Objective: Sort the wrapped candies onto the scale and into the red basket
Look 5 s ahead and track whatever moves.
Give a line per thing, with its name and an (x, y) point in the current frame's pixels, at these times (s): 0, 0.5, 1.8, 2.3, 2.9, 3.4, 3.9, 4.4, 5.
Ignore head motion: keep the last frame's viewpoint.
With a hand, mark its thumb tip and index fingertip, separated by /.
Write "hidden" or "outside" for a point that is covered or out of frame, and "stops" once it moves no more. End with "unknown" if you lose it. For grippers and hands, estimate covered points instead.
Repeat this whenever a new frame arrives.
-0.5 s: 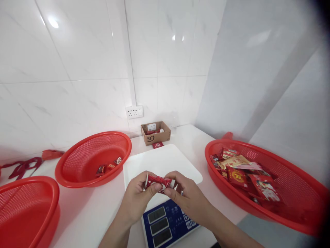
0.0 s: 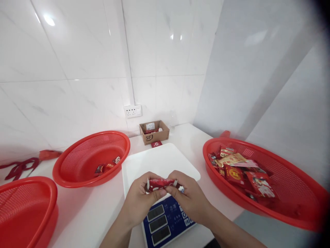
red and white wrapped candy: (161, 183) (161, 184) (158, 203) (164, 194) (166, 194) (170, 196) (163, 191) (163, 192) (163, 187)
left hand: (169, 190)/(164, 184) (166, 188)/(161, 177) (150, 190)/(144, 170) (160, 195)/(157, 174) (162, 197)/(159, 174) (175, 205)/(169, 201) (165, 196)/(161, 196) (167, 199)/(163, 182) (162, 189)/(149, 164)
right hand: (166, 184)/(167, 189) (164, 186)/(163, 187) (168, 197)/(173, 202) (160, 204)/(159, 204) (166, 204)/(168, 207) (171, 194)/(177, 203) (168, 194)/(165, 193) (175, 192)/(166, 188) (175, 190)/(169, 186)

